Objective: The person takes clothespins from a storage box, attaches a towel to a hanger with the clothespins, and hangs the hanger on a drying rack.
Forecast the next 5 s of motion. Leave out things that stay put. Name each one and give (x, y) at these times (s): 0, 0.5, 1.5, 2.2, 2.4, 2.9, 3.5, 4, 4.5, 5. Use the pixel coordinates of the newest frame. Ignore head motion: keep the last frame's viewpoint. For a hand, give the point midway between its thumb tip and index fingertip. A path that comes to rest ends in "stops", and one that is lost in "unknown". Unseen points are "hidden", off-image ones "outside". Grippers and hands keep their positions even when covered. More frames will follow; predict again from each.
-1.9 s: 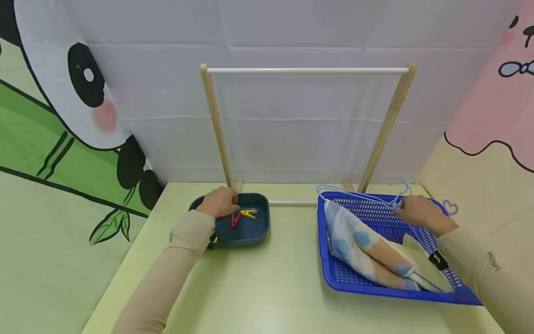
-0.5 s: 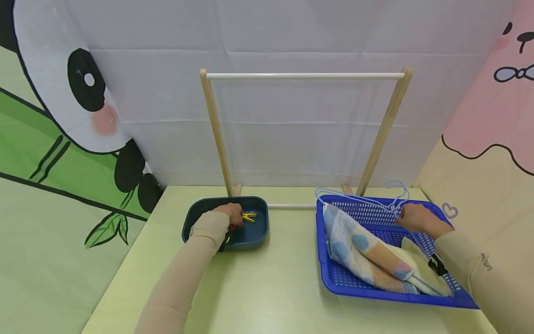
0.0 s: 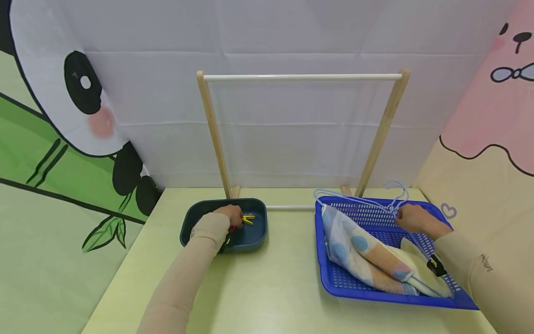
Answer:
light blue wire hanger: (392, 213) (394, 213) (394, 208) (395, 201) (396, 199) (397, 192) (400, 181) (404, 173) (409, 162) (414, 147)
pastel polka-dot towel: (365, 253) (365, 253) (366, 253) (367, 251) (367, 250) (369, 250) (374, 247) (377, 244) (382, 239) (380, 232)
red clothespin: (233, 228) (234, 228) (233, 224) (232, 213) (230, 211) (227, 208) (231, 206) (236, 203) (244, 197) (248, 193)
left hand: (235, 223) (233, 224) (230, 219) (226, 217) (225, 215) (224, 212) (229, 210) (236, 206) (242, 201) (246, 196)
right hand: (389, 223) (390, 223) (388, 208) (388, 198) (388, 196) (389, 190) (389, 178) (394, 171) (399, 160) (405, 145)

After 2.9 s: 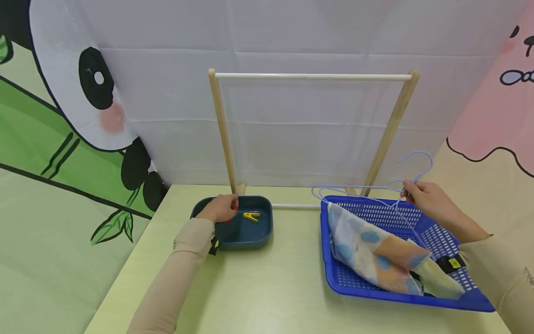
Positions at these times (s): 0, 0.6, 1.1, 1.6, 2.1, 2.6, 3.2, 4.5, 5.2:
light blue wire hanger: (404, 192) (407, 181) (411, 173) (417, 163) (423, 148) (422, 135) (413, 129) (372, 149) (360, 154)
pastel polka-dot towel: (375, 250) (380, 246) (383, 243) (388, 238) (387, 231) (384, 223) (375, 214) (361, 226) (357, 229)
red clothespin: (234, 205) (237, 203) (243, 200) (251, 194) (255, 190) (266, 195) (275, 194) (295, 186) (296, 183)
left hand: (230, 209) (236, 207) (242, 204) (249, 198) (253, 194) (263, 197) (271, 194) (289, 184) (289, 183)
right hand: (395, 190) (396, 178) (401, 171) (407, 160) (413, 146) (410, 130) (400, 123) (363, 143) (351, 149)

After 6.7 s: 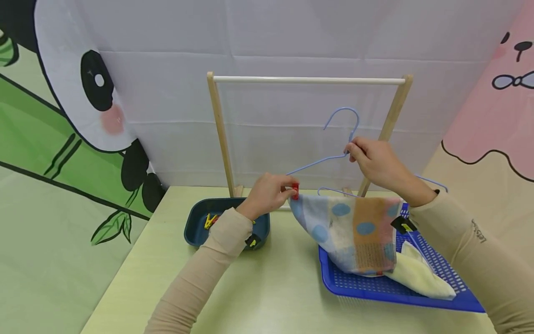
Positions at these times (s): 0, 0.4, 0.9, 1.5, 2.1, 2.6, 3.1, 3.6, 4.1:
light blue wire hanger: (348, 156) (348, 156) (349, 153) (361, 143) (376, 133) (362, 151) (359, 157) (357, 160) (354, 163)
pastel polka-dot towel: (350, 230) (351, 230) (351, 229) (356, 225) (352, 214) (343, 221) (341, 222) stops
red clothespin: (295, 191) (296, 190) (297, 187) (302, 180) (306, 163) (300, 171) (299, 173) (298, 176) (296, 178)
left hand: (291, 190) (292, 190) (293, 186) (291, 178) (261, 194) (244, 203) (232, 203) (235, 210) (243, 216)
right hand: (339, 151) (339, 150) (340, 146) (351, 137) (366, 127) (352, 145) (351, 152) (350, 156) (347, 159)

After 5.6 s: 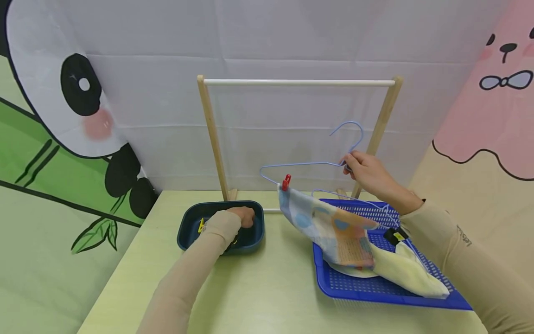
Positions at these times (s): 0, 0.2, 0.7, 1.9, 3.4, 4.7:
light blue wire hanger: (342, 166) (342, 167) (340, 168) (343, 165) (335, 169) (328, 169)
yellow clothespin: hidden hidden hidden (243, 219) (275, 218) (323, 208)
left hand: (245, 221) (245, 222) (246, 222) (243, 213) (271, 216) (316, 206)
right hand: (335, 162) (334, 162) (334, 163) (335, 159) (328, 167) (320, 166)

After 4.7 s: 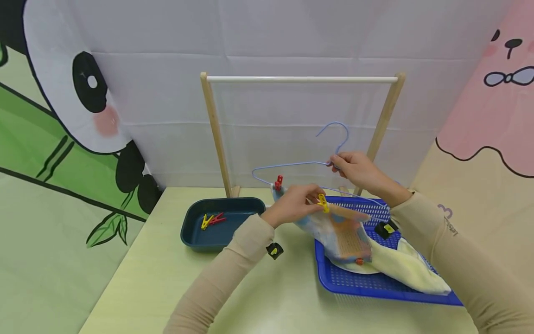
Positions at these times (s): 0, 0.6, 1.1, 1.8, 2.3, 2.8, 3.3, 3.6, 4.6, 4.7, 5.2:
yellow clothespin: (323, 203) (337, 204) (347, 207) (353, 210) (355, 212) stops
left hand: (317, 202) (329, 204) (339, 208) (347, 210) (349, 211) (348, 212) (348, 211) (344, 209) (302, 179) (298, 175) (282, 166)

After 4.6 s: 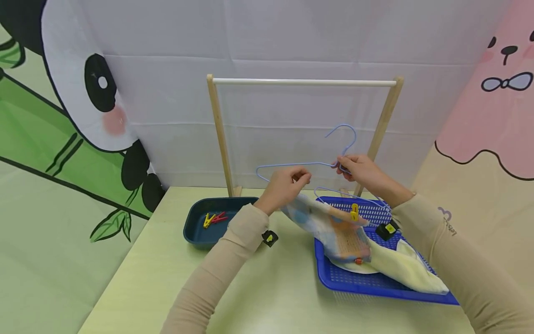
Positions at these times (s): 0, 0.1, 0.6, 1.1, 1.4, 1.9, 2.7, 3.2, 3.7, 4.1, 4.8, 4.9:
light blue wire hanger: (334, 166) (334, 166) (335, 168) (334, 169) (334, 170) (334, 169) (336, 167) (335, 163) (334, 160) (334, 157) (335, 142) (335, 140)
pastel polka-dot towel: (332, 227) (332, 227) (331, 227) (331, 226) (331, 226) (331, 226) (331, 223) (330, 221) (330, 220) (330, 219) (332, 213) (331, 212)
red clothespin: hidden hidden (283, 184) (283, 186) (282, 188) (282, 191) (283, 188) (283, 186) (281, 185) (282, 183) (280, 172) (280, 169)
yellow clothespin: (355, 212) (355, 212) (356, 212) (357, 212) (358, 211) (358, 210) (358, 204) (358, 199) (358, 196) (358, 194) (362, 184) (363, 181)
left hand: (303, 178) (299, 175) (283, 166) (280, 164) (280, 166) (284, 172) (285, 172) (283, 170) (282, 168) (282, 166) (282, 152) (282, 150)
right hand: (327, 163) (327, 163) (328, 165) (328, 165) (327, 166) (326, 165) (328, 169) (339, 169) (350, 173) (355, 174) (360, 160) (361, 157)

